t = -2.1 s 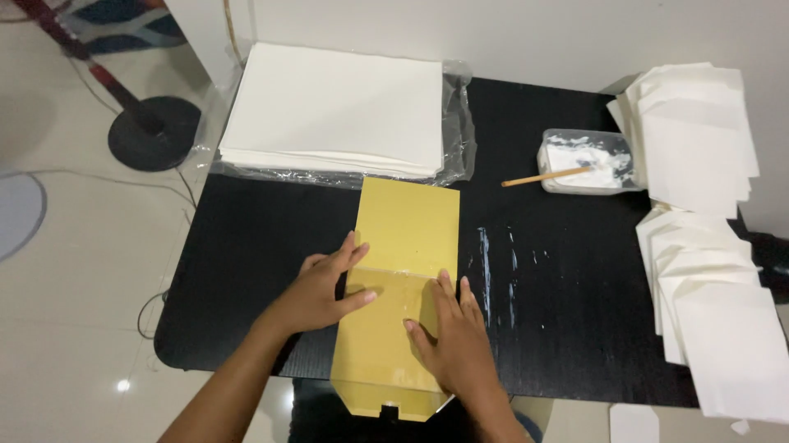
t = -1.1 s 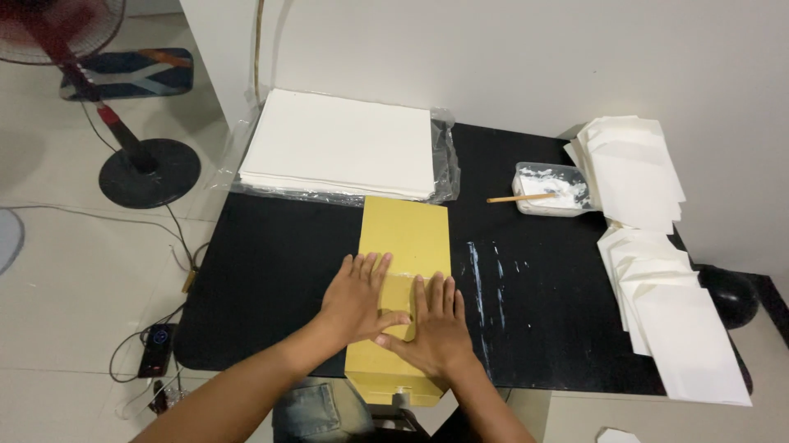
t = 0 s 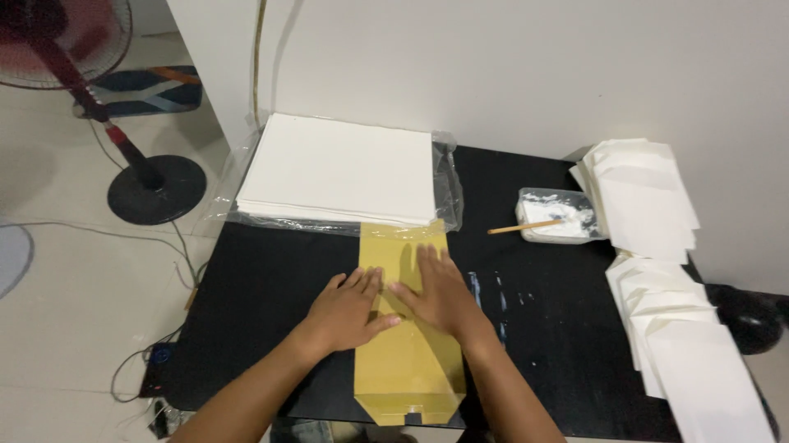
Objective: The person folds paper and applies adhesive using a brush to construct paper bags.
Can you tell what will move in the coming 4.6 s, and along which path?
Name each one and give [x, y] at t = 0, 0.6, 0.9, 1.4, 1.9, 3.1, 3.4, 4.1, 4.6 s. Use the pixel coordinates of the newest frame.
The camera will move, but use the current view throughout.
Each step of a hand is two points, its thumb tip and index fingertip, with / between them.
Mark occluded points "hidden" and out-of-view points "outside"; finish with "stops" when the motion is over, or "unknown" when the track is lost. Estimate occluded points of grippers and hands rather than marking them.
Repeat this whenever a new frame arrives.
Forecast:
yellow cardboard template: [404, 320] [405, 316] [407, 309] [407, 307] [408, 304] [420, 256] [423, 259] [404, 311] [401, 292]
white paper sheet: [341, 164] [341, 164] [341, 164] [341, 164] [341, 166] [354, 303] [346, 304] [243, 392] [315, 380]
left hand: [403, 316]/[378, 276] [372, 390]/[368, 319] [375, 377]/[371, 309] [375, 316]/[371, 283] [387, 220]/[389, 194] [381, 401]/[394, 369] [363, 347]/[358, 300] [251, 397]/[244, 342] [308, 395]/[303, 307]
right hand: [387, 286]/[419, 253] [398, 418]/[421, 352] [403, 401]/[423, 344] [404, 401]/[430, 344] [427, 383]/[440, 350] [433, 374]/[440, 345] [424, 385]/[420, 377] [432, 384]/[422, 366] [448, 331]/[450, 316]

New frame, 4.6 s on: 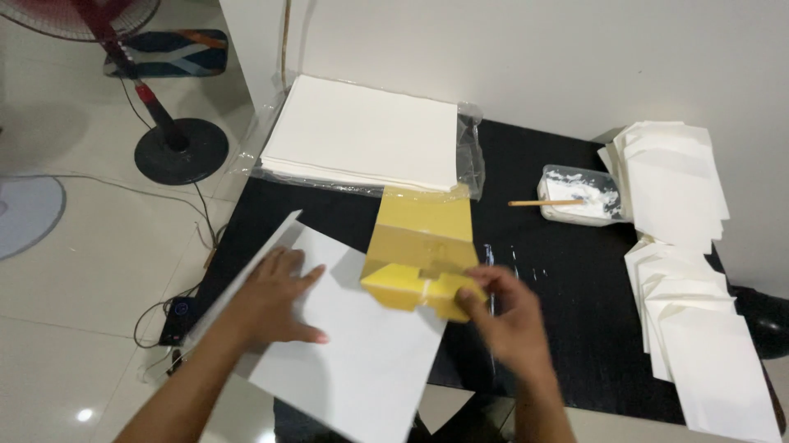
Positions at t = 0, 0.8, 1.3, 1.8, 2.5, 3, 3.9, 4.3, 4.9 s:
yellow cardboard template: [420, 251] [411, 271] [416, 268] [416, 265] [415, 265] [415, 263] [415, 264] [421, 263] [432, 256]
white paper sheet: [330, 330] [351, 303] [355, 298] [357, 295] [349, 297] [349, 298] [352, 299] [371, 295] [379, 307]
left hand: [324, 342]/[322, 262] [344, 289]/[348, 258] [348, 282]/[353, 253] [349, 281]/[353, 251] [301, 267]/[261, 251] [328, 289]/[289, 253] [339, 288]/[303, 251] [338, 296]/[356, 258] [357, 282]/[345, 253]
right hand: [464, 291]/[467, 277] [434, 341]/[423, 332] [440, 333]/[429, 329] [442, 332]/[435, 330] [444, 332]/[435, 321] [443, 331]/[452, 294] [442, 325]/[452, 296] [442, 330]/[450, 298] [436, 334]/[449, 297]

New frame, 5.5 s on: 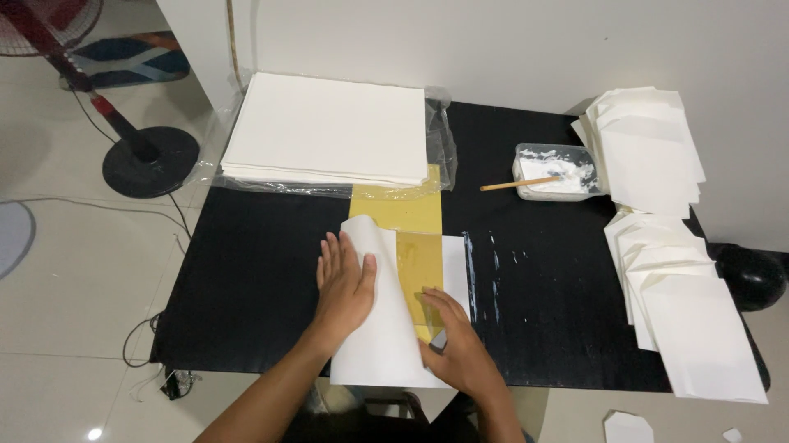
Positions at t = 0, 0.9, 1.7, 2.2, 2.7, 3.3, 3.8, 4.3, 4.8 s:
yellow cardboard template: [411, 246] [395, 211] stops
white paper sheet: [380, 310] [387, 308] [391, 310] [393, 309] [393, 308] [394, 308] [395, 311] stops
left hand: [368, 255]/[340, 234] [381, 266]/[366, 238] [389, 278]/[371, 244] [395, 279]/[373, 241] [403, 286]/[386, 241] [406, 289]/[387, 242] [413, 297]/[387, 239] [414, 300]/[391, 242] [416, 302]/[398, 242]
right hand: [417, 341]/[420, 296] [424, 317]/[425, 312] [431, 310]/[431, 315] [433, 305]/[433, 309] [432, 306]/[435, 312] [429, 300]/[436, 307] [441, 323]/[458, 331] [463, 363]/[475, 378] [458, 339]/[464, 320]

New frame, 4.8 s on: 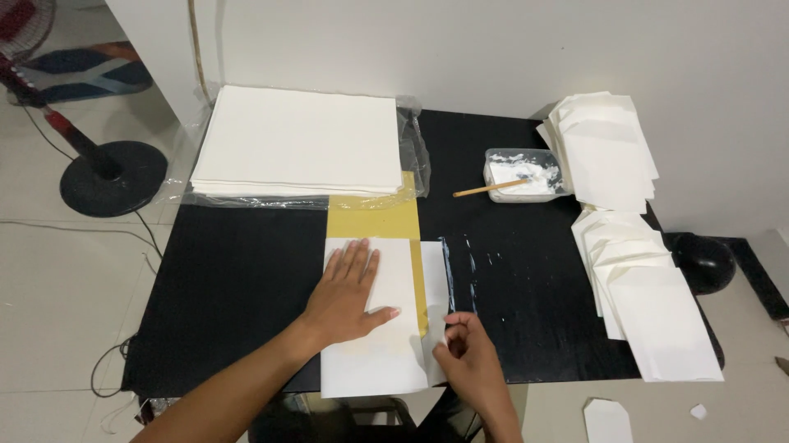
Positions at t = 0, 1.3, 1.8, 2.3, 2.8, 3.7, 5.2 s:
left hand: [398, 309]/[377, 251] [389, 324]/[377, 252] [394, 325]/[396, 259] [396, 330]/[411, 270] [405, 324]/[407, 272] [400, 309]/[397, 251] [405, 298]/[408, 259]
right hand: [440, 344]/[445, 325] [413, 337]/[412, 291] [417, 338]/[411, 294] [410, 339]/[401, 294] [404, 347]/[405, 313] [413, 314]/[420, 275] [404, 322]/[410, 286]

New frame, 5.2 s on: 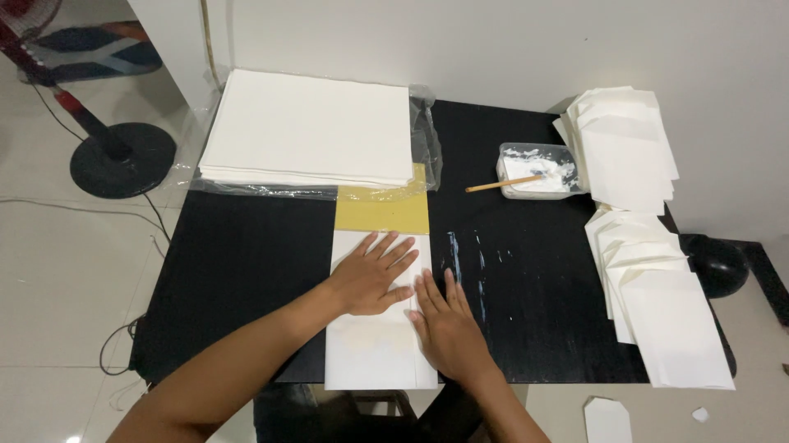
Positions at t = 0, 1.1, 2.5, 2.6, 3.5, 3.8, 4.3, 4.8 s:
white paper sheet: [382, 311] [385, 315] [394, 282] [393, 281] [389, 310] stops
wooden glue brush: [505, 183] [505, 183] [631, 165] [630, 167] [587, 290] [530, 291] [526, 293] [523, 290]
left hand: [413, 292]/[417, 252] [418, 307]/[420, 250] [448, 239]/[446, 242] [447, 239]/[446, 242] [441, 248]/[442, 245] stops
right hand: [411, 315]/[418, 279] [420, 442]/[424, 391] [645, 159]/[632, 162] [642, 162]/[629, 164] [578, 279]/[574, 277] [512, 285]/[508, 277] [511, 286]/[504, 282] [505, 281]/[500, 279]

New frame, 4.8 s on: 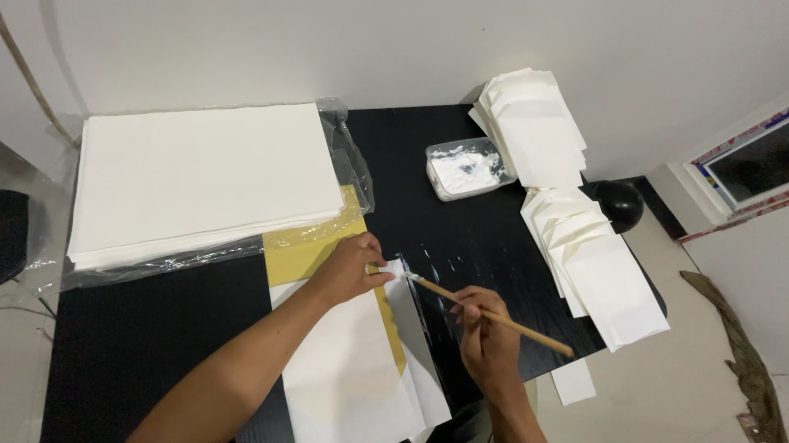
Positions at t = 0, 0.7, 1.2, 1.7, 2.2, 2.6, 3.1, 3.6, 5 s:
wooden glue brush: [489, 315] [485, 304] [491, 307] [498, 291] [494, 292] [490, 304] [493, 313] [497, 303] [504, 306]
left hand: [393, 277]/[387, 269] [400, 300]/[386, 268] [391, 251]/[387, 267] [388, 247]/[390, 266] [387, 251]/[380, 270] [387, 245]/[389, 266] [393, 252]/[387, 273] [389, 251]/[392, 263] [384, 250]/[370, 281]
right hand: [470, 311]/[463, 306] [464, 300]/[457, 297] [468, 303]/[462, 297] [476, 285]/[467, 283] [476, 287]/[466, 289] [475, 298]/[460, 299] [482, 303]/[467, 320] [463, 305]/[473, 296] [459, 288]/[461, 289]

